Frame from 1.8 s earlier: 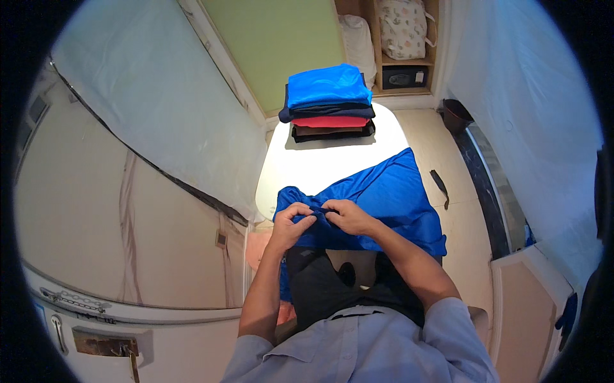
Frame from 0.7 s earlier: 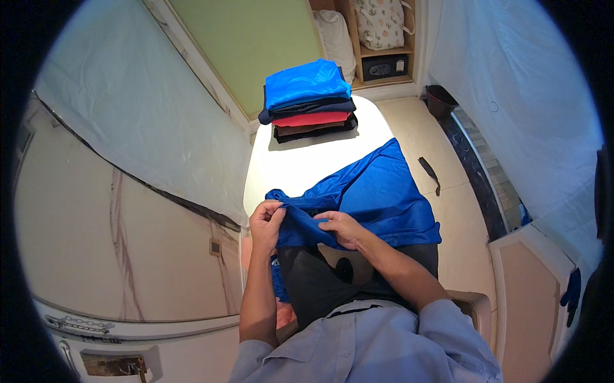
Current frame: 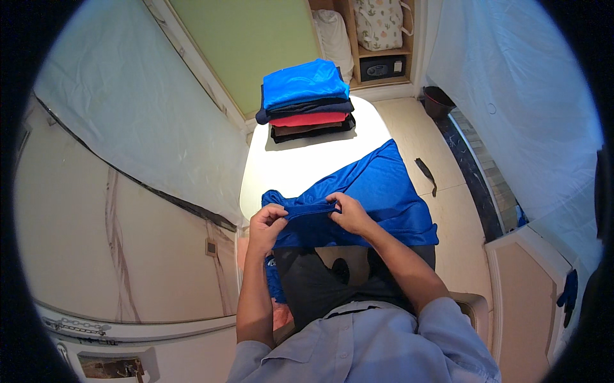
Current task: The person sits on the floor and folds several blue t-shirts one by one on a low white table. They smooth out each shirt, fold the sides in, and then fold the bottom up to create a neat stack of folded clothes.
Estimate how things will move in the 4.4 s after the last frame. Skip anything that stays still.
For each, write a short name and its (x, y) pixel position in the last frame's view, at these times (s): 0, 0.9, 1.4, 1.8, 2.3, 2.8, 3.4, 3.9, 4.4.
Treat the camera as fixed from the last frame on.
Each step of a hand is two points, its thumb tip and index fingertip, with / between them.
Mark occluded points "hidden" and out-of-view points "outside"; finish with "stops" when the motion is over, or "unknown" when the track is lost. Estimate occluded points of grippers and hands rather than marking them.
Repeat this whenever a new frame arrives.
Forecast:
royal blue t-shirt with white print: (366, 199) (365, 196) (365, 198) (365, 198) (366, 202) (367, 204) (338, 210) (342, 210) (349, 218)
left hand: (286, 221)/(284, 214) (277, 207)/(278, 202) (274, 205)/(274, 201) (271, 204)/(271, 202) (258, 203)/(259, 202) (258, 204)/(257, 201) (240, 204)/(241, 200) (234, 205)/(235, 201) (233, 205)/(234, 201)
right hand: (331, 214)/(331, 205) (330, 213)/(335, 206) (327, 210)/(329, 206) (327, 211)/(329, 208) (329, 218)/(329, 207) (324, 220)/(326, 203) (344, 197)/(341, 186) (377, 177)/(376, 176) (417, 184)/(418, 184)

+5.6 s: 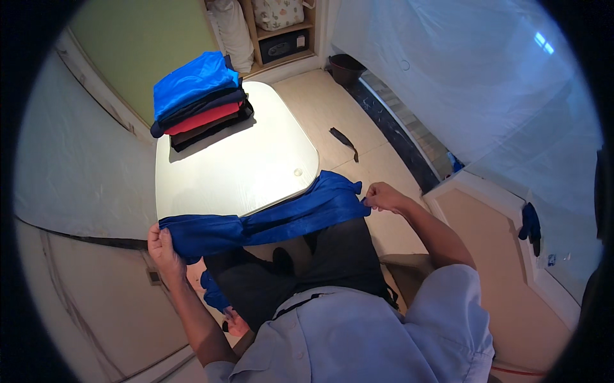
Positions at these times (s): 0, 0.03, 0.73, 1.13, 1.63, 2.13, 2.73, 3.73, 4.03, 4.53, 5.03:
royal blue t-shirt with white print: (273, 221) (274, 221) (273, 223) (255, 209) (225, 186) (216, 179) (194, 129) (237, 170) (236, 174) (232, 180) (231, 179)
left hand: (164, 229)/(165, 224) (164, 229)/(166, 224) (165, 228)/(167, 224) (133, 228)/(136, 223) (77, 203)/(82, 197) (86, 194)/(90, 197) (86, 165)/(90, 166) (169, 252)/(168, 253) (163, 256)/(162, 256) (171, 261)/(171, 258) (186, 264)/(184, 263)
right hand: (363, 201)/(367, 200) (366, 201)/(369, 199) (362, 190)/(363, 190) (379, 146)/(379, 147) (378, 88)/(380, 91) (363, 85)/(361, 86) (328, 69)/(322, 66) (347, 149)/(344, 147) (346, 168)/(343, 166) (316, 135)/(318, 146) (324, 123)/(331, 131)

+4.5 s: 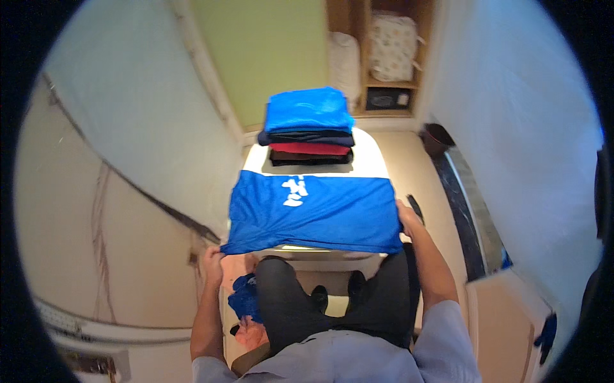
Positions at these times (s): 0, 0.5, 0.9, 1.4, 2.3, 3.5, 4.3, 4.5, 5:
left hand: (223, 254)/(225, 253) (237, 264)/(235, 262) (243, 262)/(241, 259) (235, 251)/(234, 249) (246, 205)/(244, 205) (245, 229)/(228, 225) (230, 210)/(227, 213) (230, 205)/(228, 209) (236, 187)/(235, 186)
right hand: (400, 201)/(397, 211) (410, 192)/(413, 200) (359, 209)/(362, 197) (274, 252)/(265, 225) (277, 206)/(283, 197) (287, 248)/(285, 223) (284, 243)/(289, 221) (287, 241)/(292, 220) (316, 213)/(315, 206)

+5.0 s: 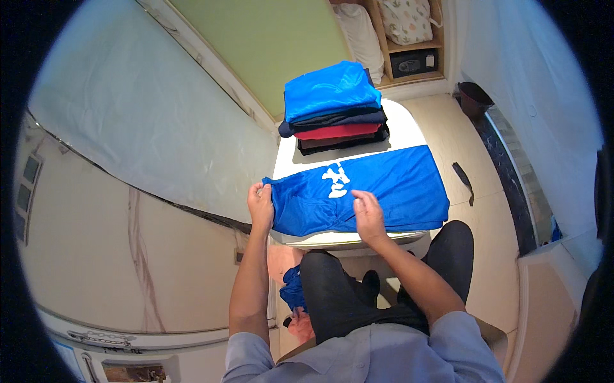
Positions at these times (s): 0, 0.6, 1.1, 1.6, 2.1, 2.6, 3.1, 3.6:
royal blue t-shirt with white print: (355, 191) (379, 188) (385, 188) (375, 195) (382, 188) (381, 191) (380, 188) (382, 193)
left hand: (268, 184)/(267, 183) (359, 194)/(355, 187) (342, 231)/(339, 217) (345, 229)/(343, 217) (346, 228)/(344, 214) (353, 230)/(341, 211) (316, 214)/(308, 223) (315, 217)/(311, 222)
right hand: (356, 201)/(354, 193) (394, 206)/(386, 203) (355, 194)/(356, 181) (362, 157)/(365, 156) (342, 193)/(348, 173) (452, 205)/(446, 210) (442, 201)/(439, 207) (457, 193)/(456, 187)

